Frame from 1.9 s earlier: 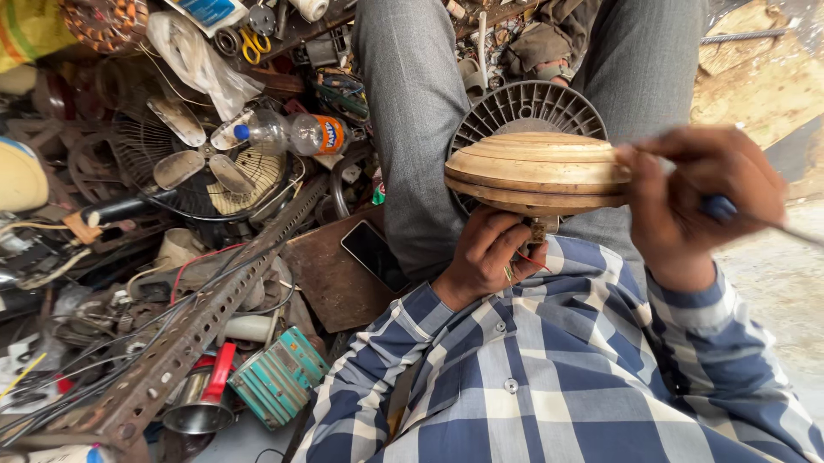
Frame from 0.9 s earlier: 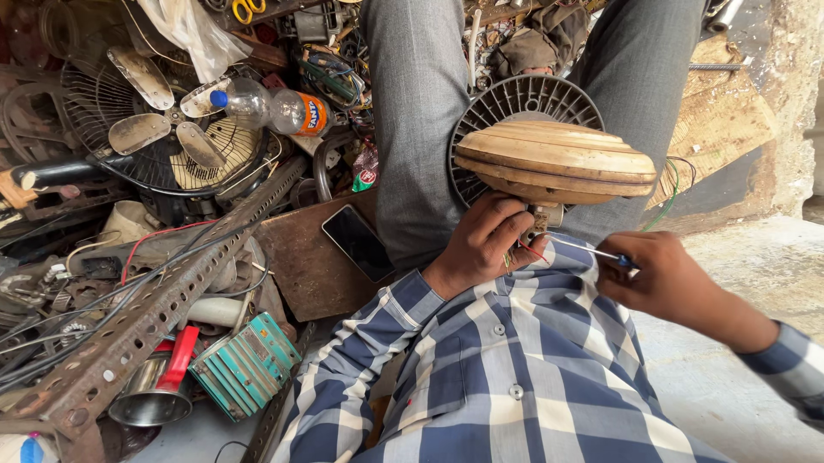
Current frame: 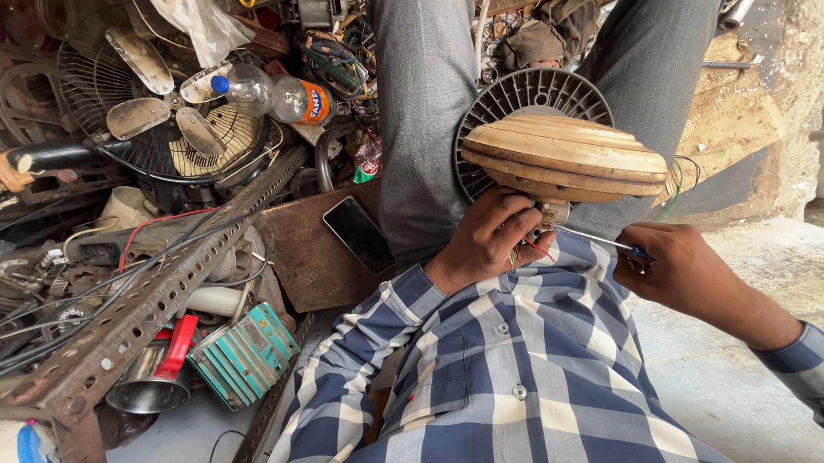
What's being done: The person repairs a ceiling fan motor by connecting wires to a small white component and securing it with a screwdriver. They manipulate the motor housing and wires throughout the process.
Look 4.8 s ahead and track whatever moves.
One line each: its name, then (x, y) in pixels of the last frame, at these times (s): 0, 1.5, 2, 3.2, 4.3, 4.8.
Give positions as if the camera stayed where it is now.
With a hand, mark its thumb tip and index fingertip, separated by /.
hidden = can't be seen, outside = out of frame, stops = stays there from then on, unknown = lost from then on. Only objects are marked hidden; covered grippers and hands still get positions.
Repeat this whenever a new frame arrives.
beige round fan motor housing: (564, 159) (578, 151) stops
blue-handled screwdriver: (618, 246) (594, 273) (578, 276) (639, 268) stops
left hand: (555, 244)/(540, 218) (551, 235)/(558, 206) stops
right hand: (611, 272)/(625, 257) (561, 232)/(591, 250) (562, 229)/(582, 246) (656, 300)/(660, 277) (649, 294)/(653, 275) (644, 286)/(651, 269)

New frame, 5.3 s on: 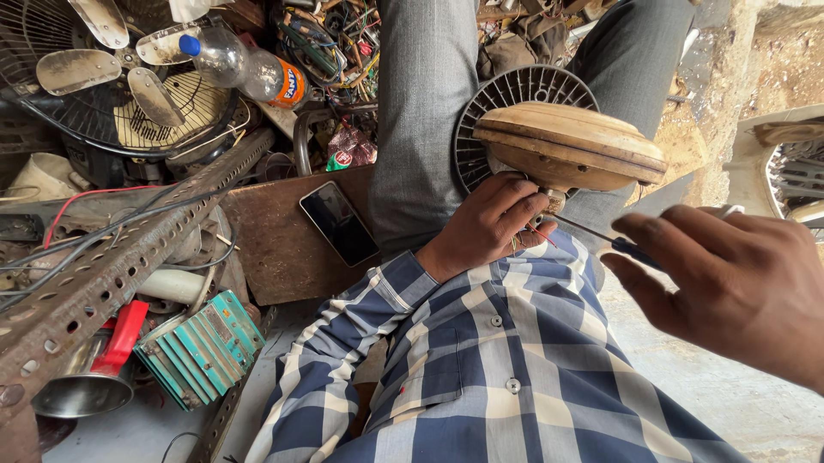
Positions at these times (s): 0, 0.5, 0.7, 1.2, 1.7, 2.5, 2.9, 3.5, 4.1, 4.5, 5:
beige round fan motor housing: (569, 148) (566, 143) (565, 143) (564, 143) (564, 142) (565, 143) (565, 144) (561, 149) (544, 152) (530, 175) (530, 166)
blue-handled screwdriver: (614, 242) (593, 226) (593, 224) (585, 220) (581, 220) (582, 218) (579, 223) (693, 160) outside outside outside
left hand: (554, 236)/(548, 200) (552, 230)/(546, 194) (552, 231)/(545, 193) (553, 231)/(545, 191) (552, 230)/(544, 191) (552, 231)/(545, 192) (551, 230)/(544, 192) (541, 242)/(532, 203) (530, 233)/(515, 204) (521, 224)/(506, 201) (527, 212)/(517, 187)
right hand: (621, 267)/(628, 234) (631, 266)/(630, 227) (642, 267)/(620, 221) (620, 264)/(608, 215) (617, 261)/(611, 216) (631, 251)/(635, 223) (628, 263)/(638, 232) (615, 183)/(657, 175) outside outside outside

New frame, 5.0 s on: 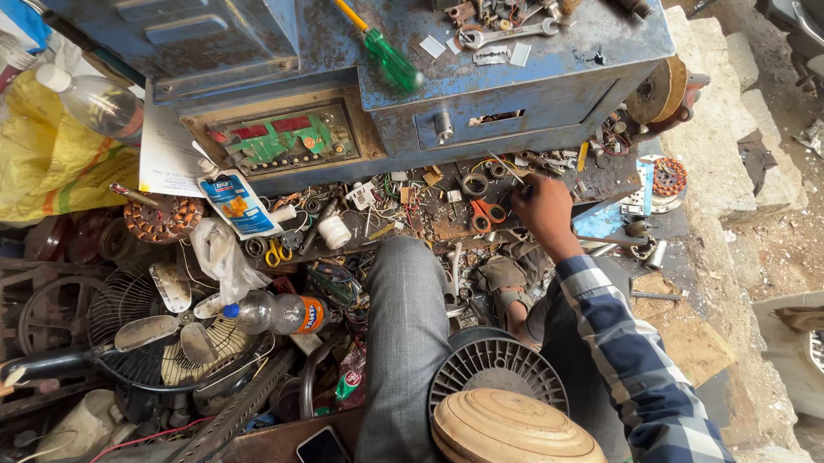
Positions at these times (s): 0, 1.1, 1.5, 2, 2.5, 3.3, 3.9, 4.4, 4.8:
beige round fan motor housing: (515, 431) (528, 438) (527, 439) (522, 438) (521, 439) (519, 443) (522, 449) (521, 446) (526, 442)
blue-handled screwdriver: (518, 180) outside outside outside outside outside outside outside outside
left hand: outside/(504, 459) outside outside outside outside outside outside outside outside
right hand: (514, 191)/(522, 186) outside outside outside outside outside outside outside outside

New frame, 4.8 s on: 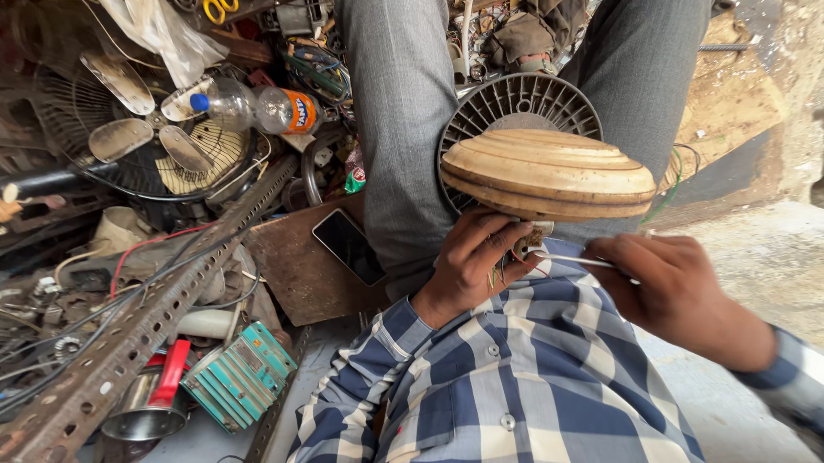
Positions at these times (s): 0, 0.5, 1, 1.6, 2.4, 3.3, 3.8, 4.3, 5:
beige round fan motor housing: (546, 175) (558, 170) (562, 168) (557, 170) stops
blue-handled screwdriver: (600, 264) (565, 243) (557, 243) (632, 250) (620, 263) (622, 264) (616, 259) (598, 246) (595, 247)
right hand: (593, 265)/(596, 253) (570, 239)/(563, 223) (567, 241)/(558, 230) (635, 259)/(637, 244) (646, 294)/(635, 273) (654, 295)/(640, 274) (644, 300)/(634, 267) (641, 290)/(661, 269) (660, 297)/(617, 252)

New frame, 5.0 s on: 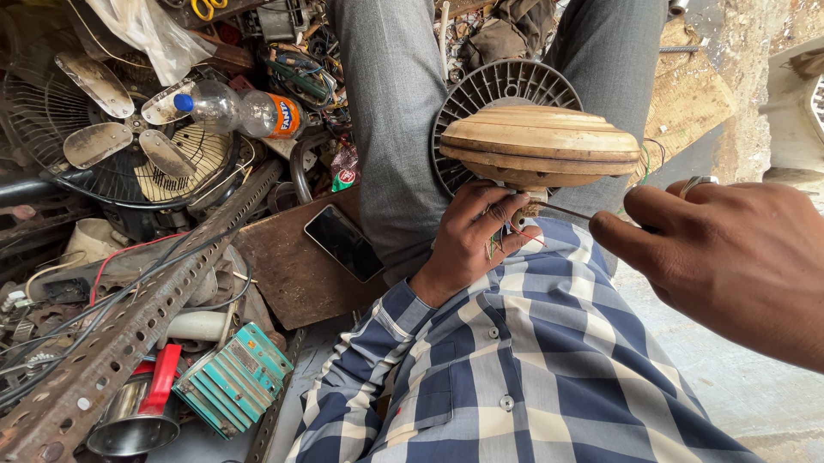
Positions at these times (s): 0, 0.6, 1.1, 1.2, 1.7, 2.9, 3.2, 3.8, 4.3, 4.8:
blue-handled screwdriver: (583, 216) (586, 220) (586, 224) (587, 225) (579, 221) (563, 211) (549, 201) (561, 206) stops
right hand: (646, 256)/(604, 220) (642, 263)/(603, 226) (640, 268)/(599, 228) (640, 267)/(600, 228) (633, 261)/(616, 215) (618, 251)/(599, 205) (613, 250)/(601, 201) (621, 242)/(595, 193) (622, 237)/(605, 190) (620, 244)/(615, 202)

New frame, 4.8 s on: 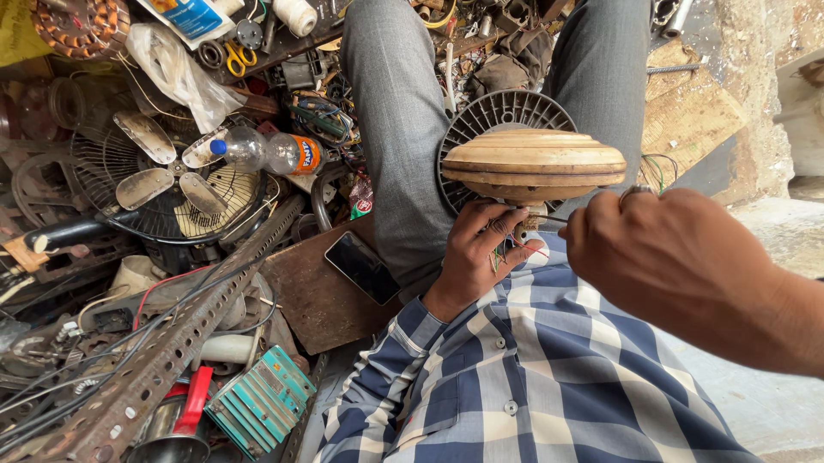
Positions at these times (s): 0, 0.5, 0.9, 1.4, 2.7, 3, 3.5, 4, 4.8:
beige round fan motor housing: (533, 165) (533, 164) (533, 163) (536, 153) (528, 158) (527, 182) (527, 189) (521, 201) (515, 192)
blue-handled screwdriver: (560, 220) (629, 196) (638, 245) (722, 256) outside outside outside outside outside
left hand: (540, 253)/(526, 211) (540, 252)/(521, 211) (537, 246)/(502, 210) (538, 239)/(495, 204) (532, 237)/(494, 205) (530, 246)/(490, 196) (529, 252)/(488, 197) (501, 247)/(468, 214) (505, 236)/(475, 214)
right hand: (620, 254)/(612, 216) (619, 222)/(631, 199) (628, 243)/(620, 228) (614, 245)/(612, 234) outside outside outside outside outside

